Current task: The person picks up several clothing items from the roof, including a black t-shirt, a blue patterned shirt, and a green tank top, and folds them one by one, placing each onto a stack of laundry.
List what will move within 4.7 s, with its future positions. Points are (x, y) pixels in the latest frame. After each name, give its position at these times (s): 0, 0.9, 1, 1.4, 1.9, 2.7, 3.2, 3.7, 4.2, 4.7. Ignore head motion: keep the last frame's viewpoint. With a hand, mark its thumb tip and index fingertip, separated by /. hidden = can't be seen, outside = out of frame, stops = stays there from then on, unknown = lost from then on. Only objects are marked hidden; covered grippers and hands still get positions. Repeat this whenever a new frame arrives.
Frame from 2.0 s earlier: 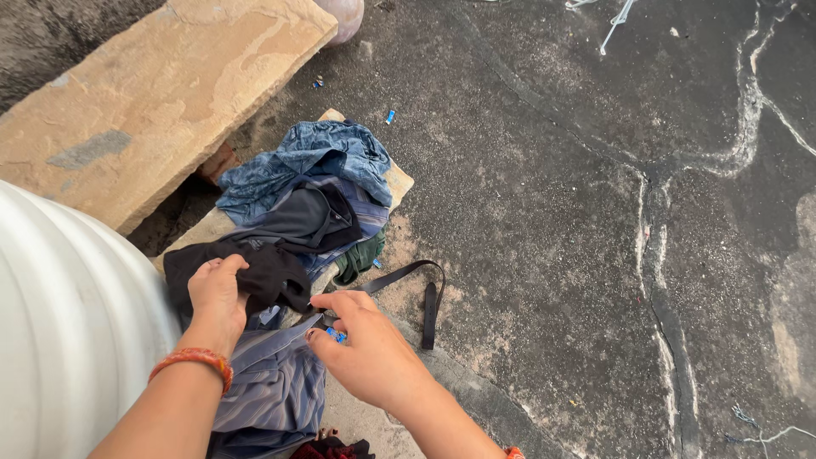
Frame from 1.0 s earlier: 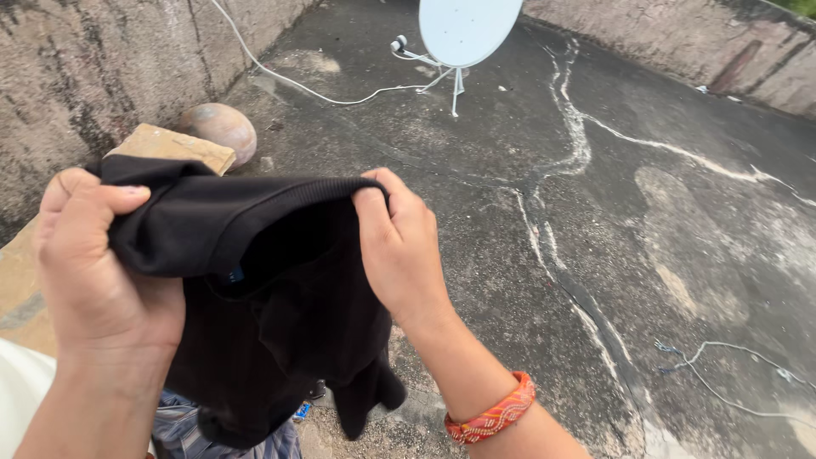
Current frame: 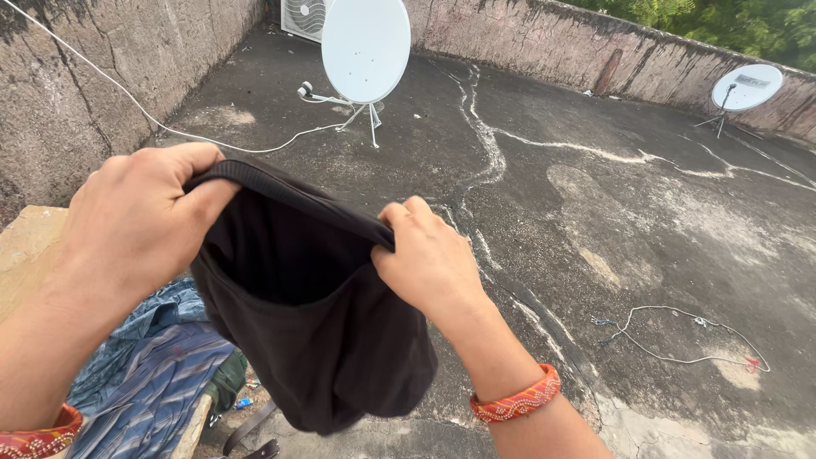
black t-shirt: (316, 300) (299, 352) (293, 365) (273, 341) (253, 325) (285, 352) (297, 356) (307, 311) (303, 300) (338, 346)
left hand: (235, 180)/(228, 187) (273, 314)/(252, 271) (246, 329)/(225, 269) (155, 244)/(133, 223) (152, 196)/(155, 208) (228, 206)/(225, 214) (286, 258)/(264, 243) (197, 208)/(207, 240) (155, 228)/(135, 225) (385, 291)/(368, 194)
right hand: (378, 252)/(384, 218) (429, 208)/(402, 209) (411, 208)/(407, 222) (359, 264)/(371, 263) (406, 229)/(384, 197) (354, 237)/(342, 203) (337, 216)/(337, 232) (385, 176)/(389, 192) (419, 173)/(419, 195) (318, 152)/(312, 150)

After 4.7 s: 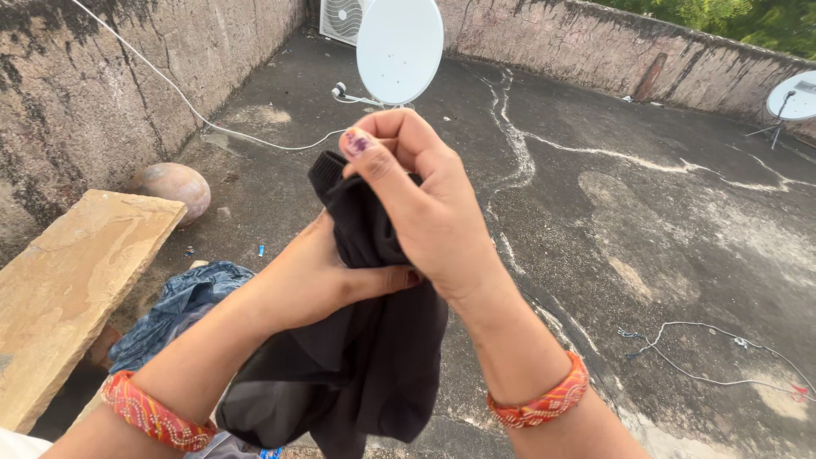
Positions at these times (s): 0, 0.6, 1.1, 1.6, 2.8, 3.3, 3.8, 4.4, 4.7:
black t-shirt: (363, 325) (343, 286) (311, 232) (366, 248) (313, 288) (314, 309) (313, 337) outside outside
left hand: (410, 278)/(398, 186) (348, 229)/(347, 186) (297, 145)/(320, 126) (283, 279)/(368, 309) (236, 199)/(273, 212) (285, 229)/(321, 224) (216, 244)/(239, 233) outside unknown
right hand: (356, 142)/(350, 141) (406, 157)/(393, 136) (309, 280)/(294, 241) (405, 147)/(370, 155) (345, 171)/(328, 173) (358, 180)/(328, 219) (365, 191)/(343, 227) (191, 328)/(170, 323) unknown

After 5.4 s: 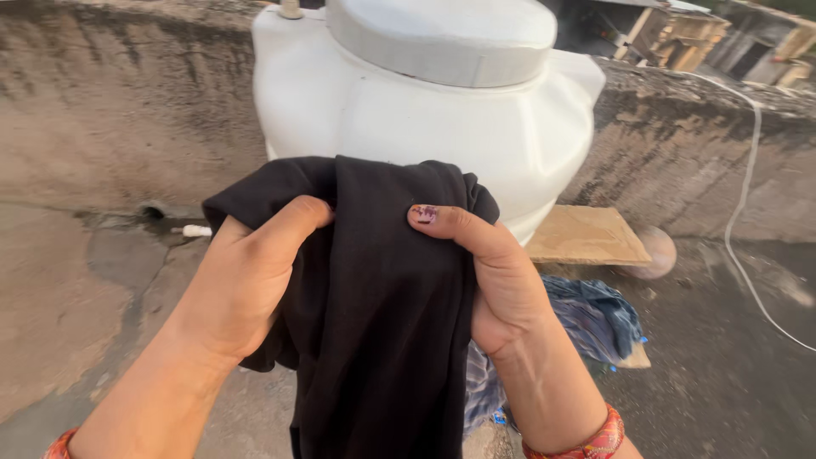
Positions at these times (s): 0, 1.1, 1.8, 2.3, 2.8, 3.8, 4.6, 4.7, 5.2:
black t-shirt: (376, 300) outside outside outside outside outside outside outside outside
left hand: (317, 204)/(334, 205) outside outside unknown
right hand: (424, 213)/(406, 202) outside outside outside outside outside outside outside unknown

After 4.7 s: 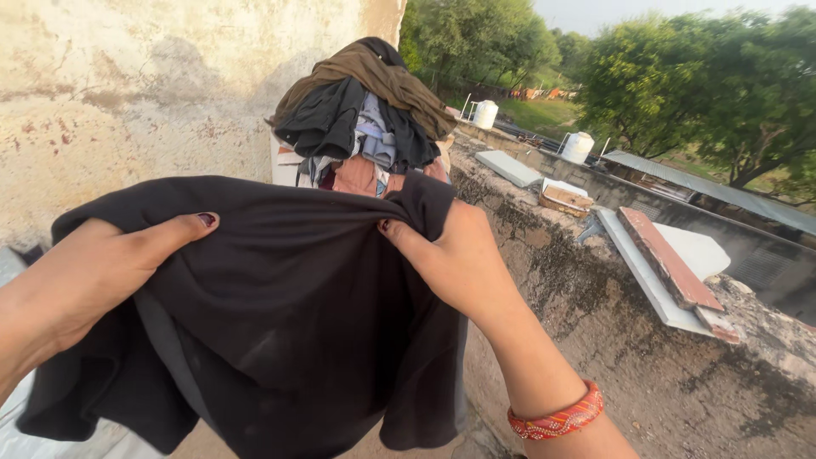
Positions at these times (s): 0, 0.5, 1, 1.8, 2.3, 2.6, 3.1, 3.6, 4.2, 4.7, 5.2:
black t-shirt: (281, 312) (298, 211) (357, 172) (384, 100) (380, 72) (383, 60) (392, 114) (395, 93) stops
left hand: (217, 227)/(207, 258) (224, 174)/(257, 195) (298, 179)/(284, 190) (342, 76)/(319, 92) outside outside (363, 75)/(347, 60) (398, 82)/(392, 57) stops
right hand: (388, 226)/(389, 198) (376, 138)/(387, 137) (417, 113)/(421, 105) (450, 82)/(450, 87) (463, 68)/(479, 41) (477, 43)/(490, 29) (441, 91)/(453, 85) (398, 97)/(406, 85) (399, 102)/(409, 87) (404, 107)/(413, 91) (404, 115)/(412, 99)

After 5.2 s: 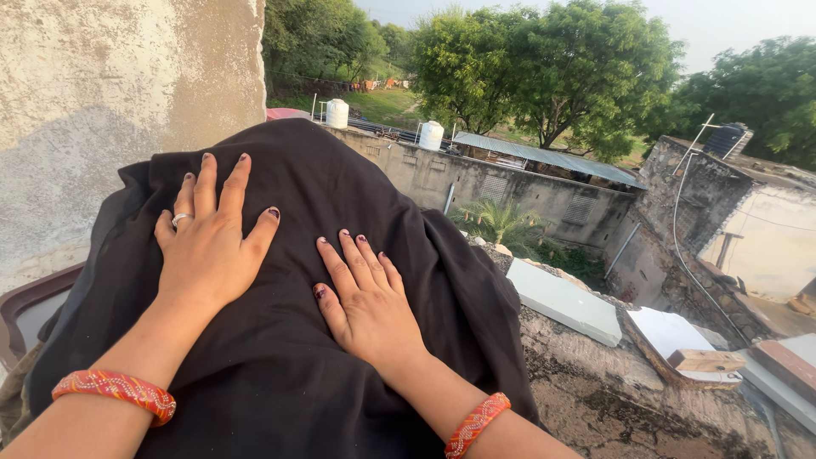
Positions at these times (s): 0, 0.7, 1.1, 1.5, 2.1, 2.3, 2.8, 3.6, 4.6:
left hand: (273, 216)/(241, 159) (325, 284)/(292, 235) (395, 293)/(382, 256) (477, 294)/(481, 278) (691, 407)/(685, 396) outside outside unknown
right hand: (321, 291)/(325, 241) (445, 379)/(440, 332) (540, 418)/(538, 338) (657, 437)/(660, 367) outside outside unknown

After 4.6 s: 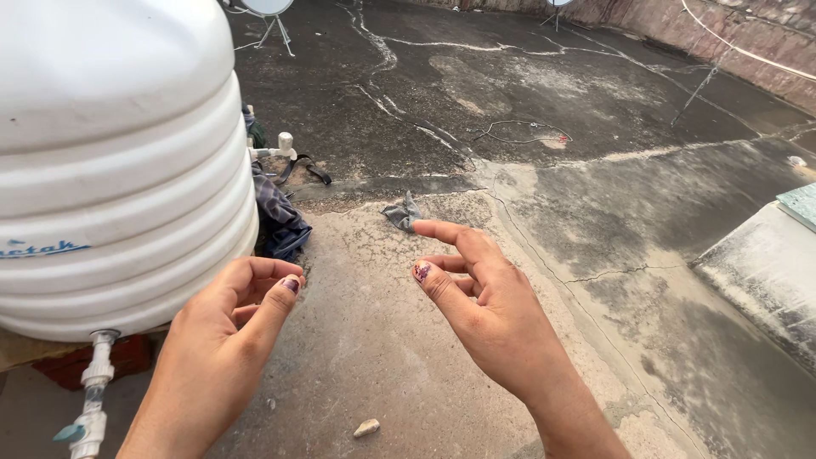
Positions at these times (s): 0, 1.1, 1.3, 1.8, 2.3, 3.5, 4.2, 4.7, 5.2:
left hand: (288, 286)/(295, 284) (403, 130)/(394, 136) (394, 112)/(386, 117) (362, 92)/(357, 98) (347, 59)/(341, 67) (240, 31)/(234, 43) (221, 52)/(200, 59) (240, 124)/(213, 129) (241, 144)/(212, 145)
right hand: (425, 268)/(412, 224) (457, 98)/(446, 91) (431, 75)/(421, 71) (396, 50)/(388, 53) (384, 23)/(374, 25) outside (245, 27)/(238, 31) (236, 57)/(227, 60) (236, 73)/(230, 79)

